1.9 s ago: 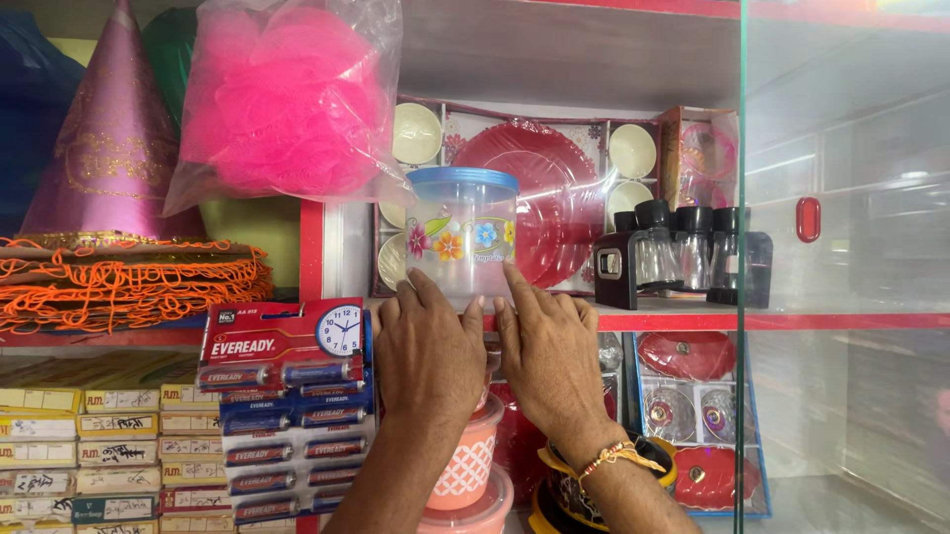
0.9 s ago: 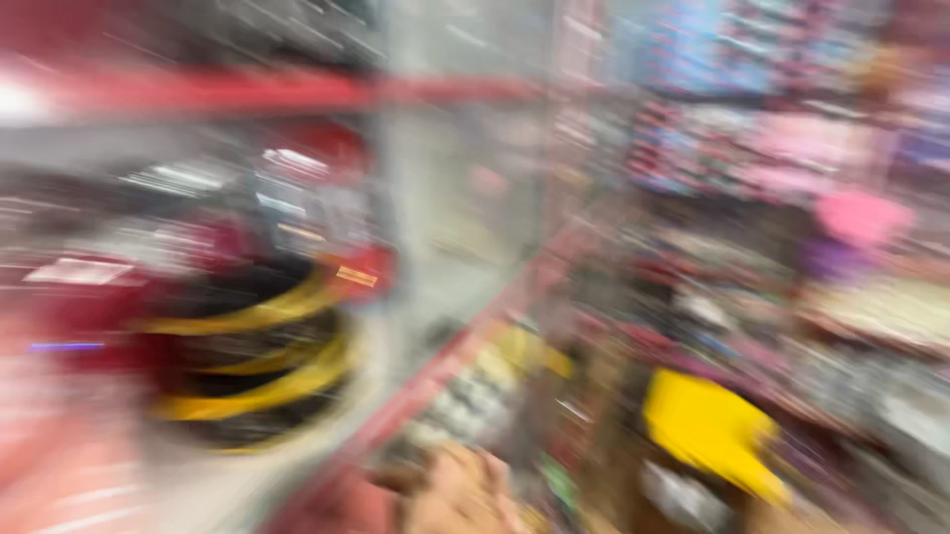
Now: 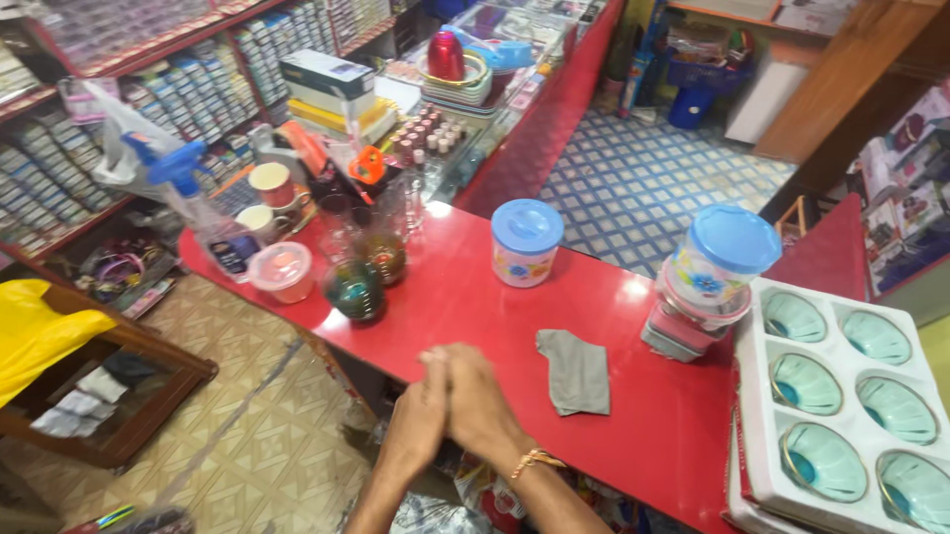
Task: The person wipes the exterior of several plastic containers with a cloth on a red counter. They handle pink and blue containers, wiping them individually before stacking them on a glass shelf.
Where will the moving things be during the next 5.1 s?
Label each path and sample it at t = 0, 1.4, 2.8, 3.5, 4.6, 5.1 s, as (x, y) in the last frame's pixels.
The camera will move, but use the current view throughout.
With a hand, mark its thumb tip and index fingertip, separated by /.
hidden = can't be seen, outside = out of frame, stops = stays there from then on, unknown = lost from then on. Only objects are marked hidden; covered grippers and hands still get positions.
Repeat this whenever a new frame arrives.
floral plastic container with blue lid: (525, 243) (507, 356) (486, 351) (482, 361) (501, 362) (506, 397)
grey cloth: (574, 372) (519, 304) (454, 231) (457, 271) (444, 256) (467, 265)
left hand: (440, 355)/(453, 378) (447, 339)/(481, 242) (457, 321)/(442, 259) (449, 323)/(445, 257) (464, 338)/(451, 257) (460, 358)/(467, 272)
right hand: (435, 367)/(433, 353) (524, 324)/(533, 298) (450, 266)/(452, 235) (463, 306)/(460, 271) (456, 292)/(467, 266) (477, 273)/(488, 296)

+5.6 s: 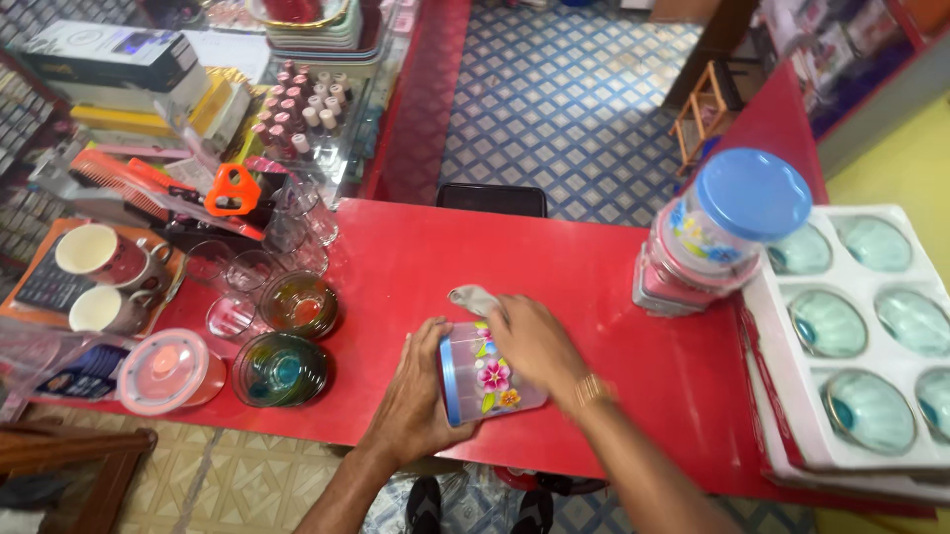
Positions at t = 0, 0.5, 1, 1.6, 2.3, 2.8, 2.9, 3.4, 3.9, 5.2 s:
floral plastic container with blue lid: (491, 374) (467, 334) (429, 341) (419, 337) (411, 341) (408, 345) (426, 337) (417, 329) (466, 314) (447, 304)
grey cloth: (473, 300) (451, 288) (350, 363) (349, 369) (400, 326) (412, 274) (369, 312) (445, 311) (493, 373) (368, 331)
left hand: (480, 414)/(446, 314) (489, 385)/(425, 308) (430, 377)/(410, 320) (425, 375)/(406, 310) (431, 400)/(393, 297) (430, 401)/(390, 299) (425, 398)/(389, 299) (406, 333)/(391, 298) (462, 313)/(427, 274) (453, 373)/(408, 280)
right hand: (497, 304)/(496, 312) (482, 309)/(478, 278) (387, 396)/(376, 348) (382, 373)/(360, 321) (409, 348)/(422, 293) (411, 301)/(409, 278) (375, 331)/(365, 306) (451, 313)/(447, 301) (505, 333)/(486, 326) (381, 322)/(372, 292)

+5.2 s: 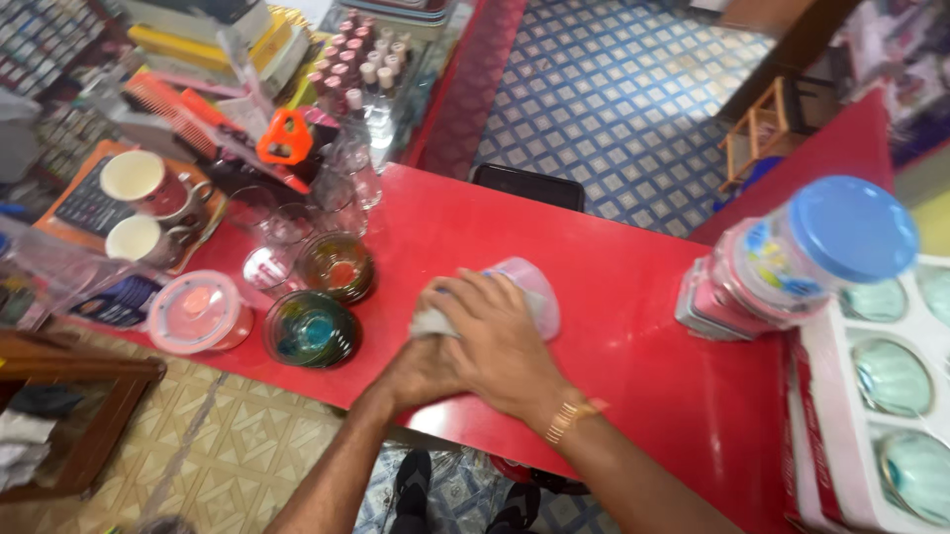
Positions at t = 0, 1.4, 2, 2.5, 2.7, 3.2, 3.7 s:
floral plastic container with blue lid: (512, 304) (488, 316) (435, 269) (453, 341) (437, 367) (402, 299) (451, 346)
grey cloth: (433, 320) (407, 258) (483, 343) (545, 356) (529, 346) (436, 422) (443, 326)
left hand: (511, 378)/(472, 271) (468, 384)/(432, 270) (428, 316)/(397, 274) (433, 411)/(400, 290) (414, 422)/(390, 297) (444, 353)/(355, 235) (461, 415)/(437, 309)
right hand: (448, 313)/(442, 280) (412, 276)/(425, 268) (496, 304)/(474, 320) (561, 320)/(527, 310) (536, 339)/(511, 304) (464, 407)/(456, 361) (425, 341)/(430, 283)

